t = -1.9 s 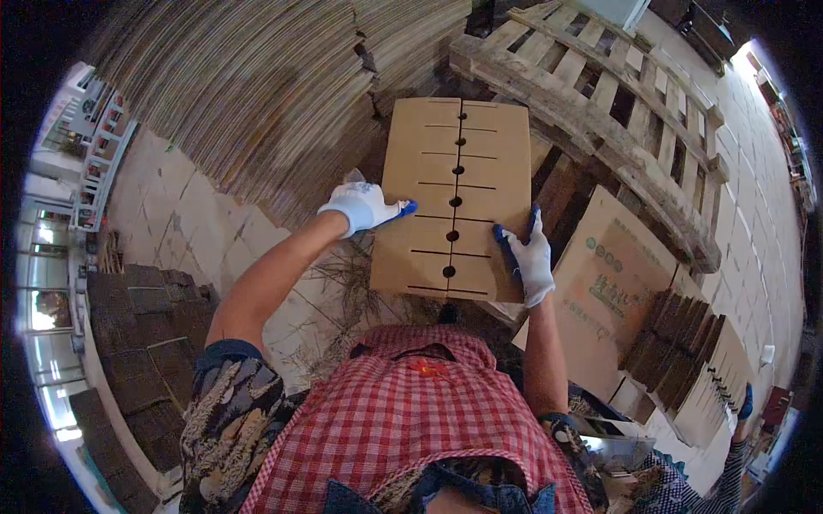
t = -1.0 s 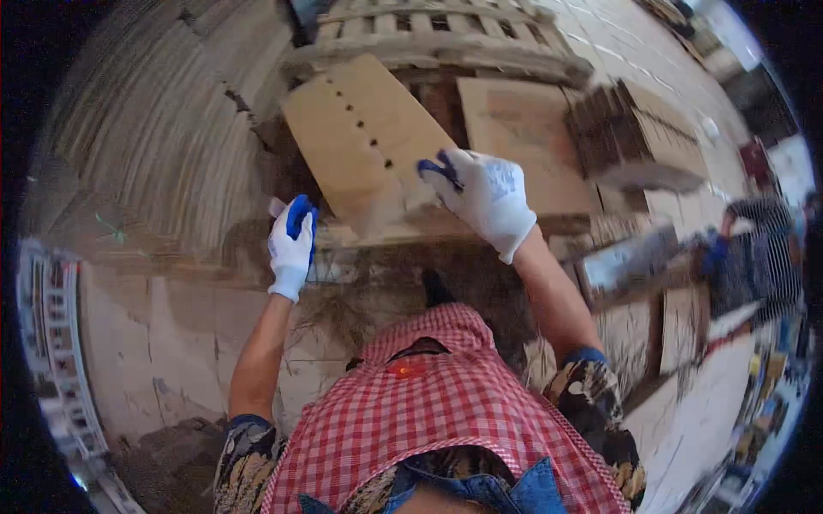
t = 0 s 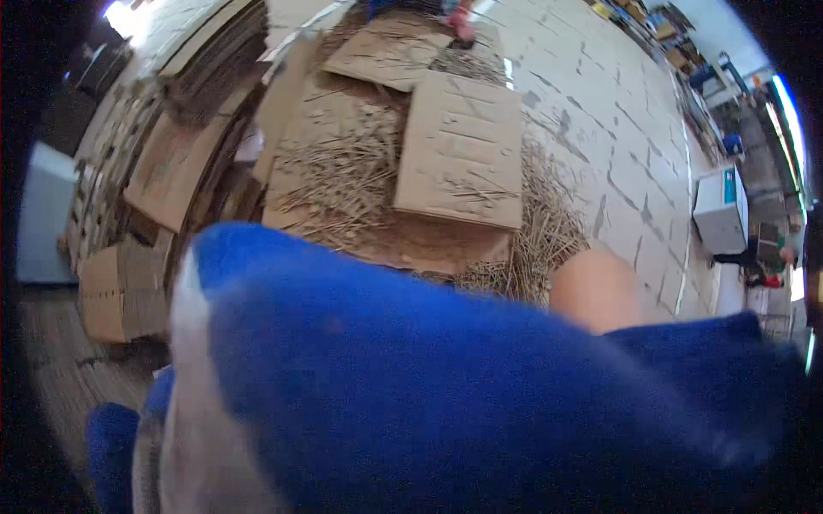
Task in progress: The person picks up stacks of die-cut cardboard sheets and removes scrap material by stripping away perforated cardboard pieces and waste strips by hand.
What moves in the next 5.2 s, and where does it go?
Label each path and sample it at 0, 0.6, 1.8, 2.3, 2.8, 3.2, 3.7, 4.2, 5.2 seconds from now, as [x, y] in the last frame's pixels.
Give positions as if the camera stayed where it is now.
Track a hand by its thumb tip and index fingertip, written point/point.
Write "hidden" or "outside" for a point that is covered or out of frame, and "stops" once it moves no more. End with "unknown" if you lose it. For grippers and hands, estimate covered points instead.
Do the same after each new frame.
bundle of slotted cardboard dividers: [490, 154] [490, 154] [497, 149] [511, 119] [521, 107] [528, 93] [537, 97] [539, 102] [566, 141]
bundle of slotted cardboard dividers: [431, 145] [431, 145] [435, 146] [442, 111] [433, 93] [442, 84] [451, 89] [455, 90] [494, 118]
right hand: [377, 222]/[400, 197] [583, 139]/[592, 128] [519, 163]/[518, 184] [529, 151]/[524, 153] [523, 158]/[525, 136] [573, 56]/[593, 11] [552, 73]/[566, 47] [544, 61]/[561, 44] [563, 176]/[586, 126]

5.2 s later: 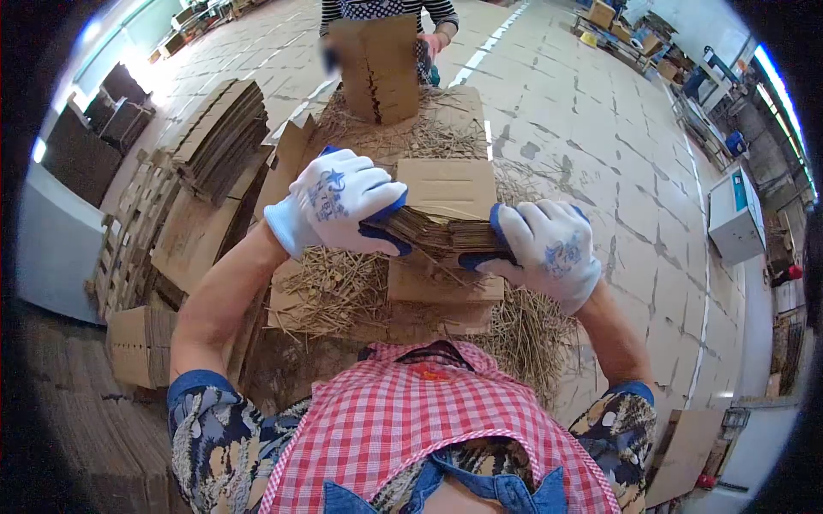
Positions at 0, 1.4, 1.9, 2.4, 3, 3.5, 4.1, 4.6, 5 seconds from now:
bundle of slotted cardboard dividers: [485, 236] [496, 200] [520, 174] [570, 221] [636, 339] [637, 300] [640, 295] [646, 322] [656, 310]
bundle of slotted cardboard dividers: [411, 229] [386, 187] [421, 170] [496, 188] [428, 190] [457, 243] stops
left hand: [388, 250]/[399, 190] [368, 244]/[338, 183] [404, 192]/[404, 171] [489, 183]/[486, 176] [406, 178]/[414, 176] [517, 281]/[523, 247] [564, 276]/[563, 274] [488, 193]/[499, 197] [584, 313]/[586, 283]
right hand: [490, 269]/[505, 215] [504, 227]/[501, 207] [516, 212]/[514, 201] [580, 228]/[571, 221] [651, 337]/[639, 325] [653, 306]/[642, 287] [659, 305]/[650, 282] [665, 331]/[658, 311] [664, 328]/[657, 309]

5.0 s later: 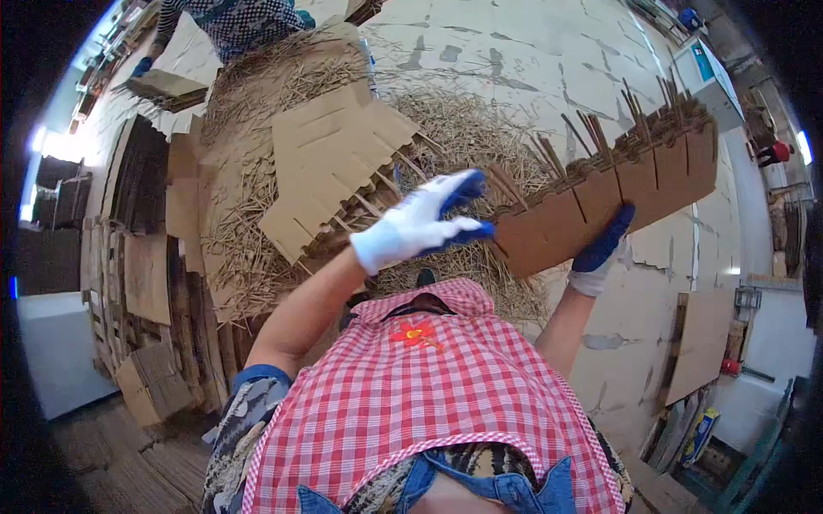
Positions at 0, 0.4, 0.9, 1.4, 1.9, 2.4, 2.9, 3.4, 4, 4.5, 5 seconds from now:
bundle of slotted cardboard dividers: [611, 190] [594, 166] [561, 132] [553, 134] [564, 161] [548, 138] [551, 143] [548, 159] [524, 163] [511, 180] [542, 149]
left hand: [474, 218]/[474, 177] [470, 219]/[470, 218] [450, 183]/[447, 168] [434, 158]/[436, 170] [392, 121]/[402, 112] [406, 135]/[424, 122] [436, 179]/[441, 180] [466, 190]/[464, 152] [463, 177]/[470, 176] [451, 169]/[461, 171] [462, 152]/[461, 158]
right hand: [627, 212]/[615, 189] [542, 196]/[567, 170] [569, 165]/[568, 148] [538, 169]/[558, 142] [577, 186]/[558, 159] [526, 190]/[540, 179] [534, 189]/[539, 176] [545, 189]/[544, 174] [538, 188]/[530, 173] [540, 188]/[524, 171] [534, 196]/[534, 180]

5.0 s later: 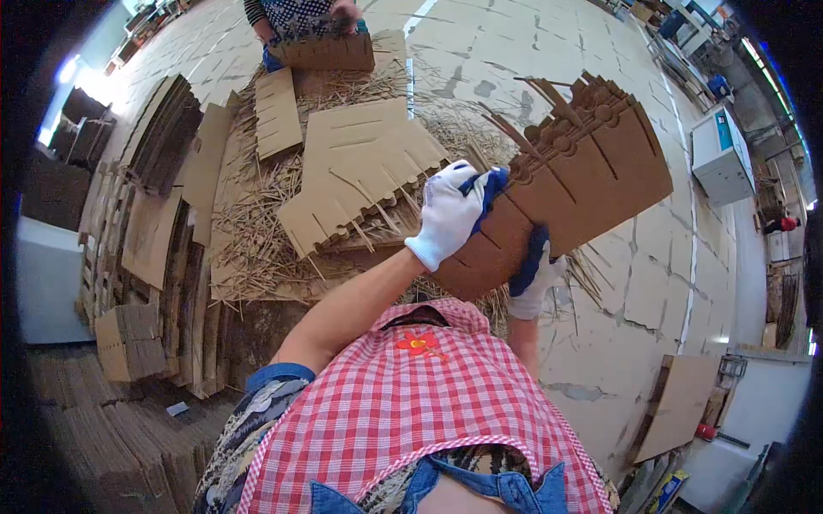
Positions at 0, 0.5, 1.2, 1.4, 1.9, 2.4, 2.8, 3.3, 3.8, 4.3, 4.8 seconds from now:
bundle of slotted cardboard dividers: [559, 193] [531, 182] [552, 190] [548, 188] [520, 203] [521, 202] [510, 210] [508, 217] [506, 215] [492, 213] [494, 214]
left hand: [488, 183]/[485, 187] [473, 157]/[481, 157] [469, 155]/[478, 147] [431, 119]/[445, 111] [498, 215]/[492, 172] [462, 130]/[465, 124] [494, 163]/[496, 150] [449, 160]/[459, 149] [490, 163]/[499, 156] [423, 110]/[439, 114] [493, 151]/[493, 139]
right hand: [544, 235]/[547, 221] [533, 216]/[533, 201] [554, 221]/[547, 205] [541, 220]/[543, 207] [563, 217]/[544, 192] [561, 214]/[557, 193] [549, 213]/[549, 196] [563, 221]/[547, 197] [541, 225]/[539, 207] [532, 223]/[527, 204] [529, 224]/[530, 205]

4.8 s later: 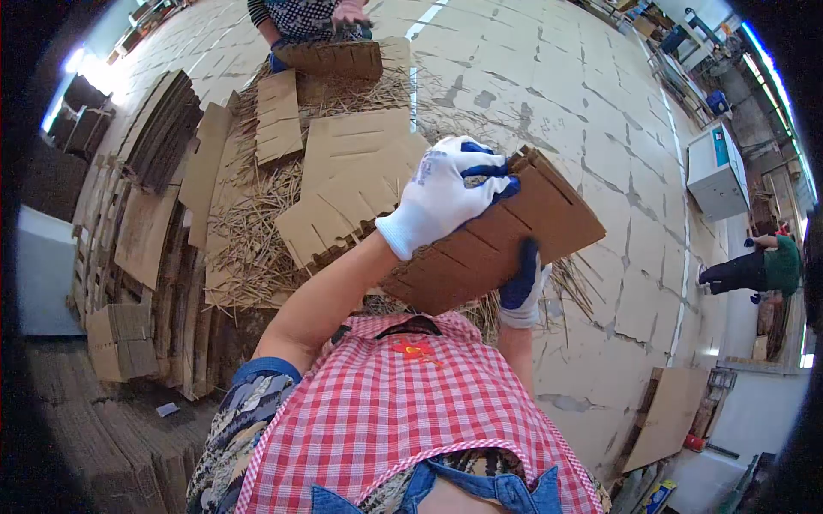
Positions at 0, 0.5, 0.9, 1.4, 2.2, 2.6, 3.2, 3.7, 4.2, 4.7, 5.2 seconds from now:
bundle of slotted cardboard dividers: [495, 234] [492, 192] [344, 169] [336, 184] [363, 176] [360, 180] [301, 185] [175, 286] [105, 336] [83, 313] [80, 308]
left hand: [502, 178]/[502, 164] [349, 159]/[357, 151] [215, 221]/[230, 196] [250, 208]/[272, 186] [315, 212]/[300, 177] [308, 211]/[294, 180] [204, 176]/[177, 140] [179, 334]/[178, 317] [125, 380]/[126, 370] [103, 344]/[104, 339] [97, 362]/[100, 357]
right hand: [530, 245]/[531, 226] [510, 206]/[521, 186] [321, 192]/[318, 155] [347, 190]/[332, 151] [352, 196]/[351, 164] [390, 175]/[388, 141] [338, 174]/[356, 167] [188, 287]/[196, 291] [105, 327]/[114, 329] [81, 301]/[88, 311] [78, 296]/[86, 306]

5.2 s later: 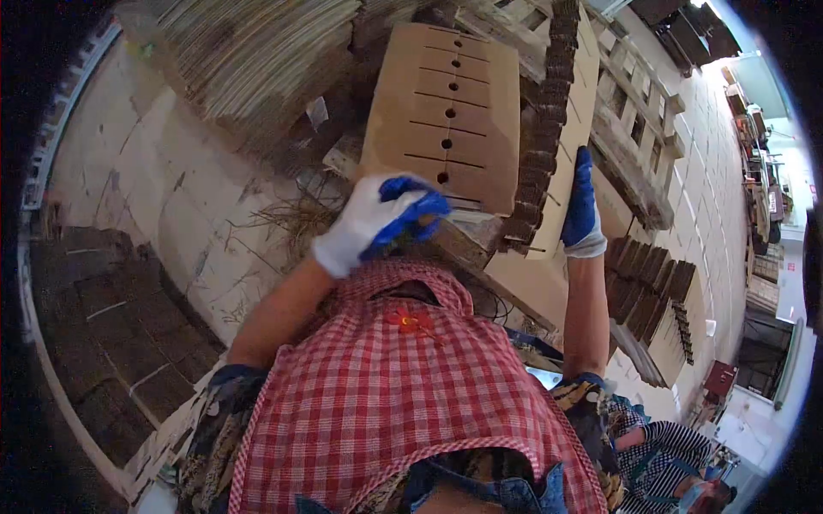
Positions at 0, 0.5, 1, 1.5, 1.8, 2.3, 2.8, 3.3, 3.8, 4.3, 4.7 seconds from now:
bundle of slotted cardboard dividers: [561, 128] [532, 105] [545, 107] [551, 119] [547, 110] [529, 112] [519, 116] [510, 123] [509, 129] [497, 117] [500, 122]
single slotted cardboard divider sheet: [411, 113] [409, 87] [411, 70] [408, 106] [411, 101] stops
left hand: [427, 202]/[435, 200] [334, 135]/[330, 139] [370, 94]/[363, 91] [365, 155]/[363, 149] [367, 156]/[364, 147] [374, 159]/[355, 144] [400, 129]/[373, 99] stops
right hand: [586, 158]/[554, 143] [554, 126]/[533, 126] [567, 133]/[553, 129] [576, 151]/[557, 145] [569, 137]/[549, 140] [554, 137]/[543, 132] [547, 143]/[537, 135] [532, 154]/[526, 134] [532, 157]/[527, 145] [521, 133]/[514, 130] [528, 136]/[530, 157]

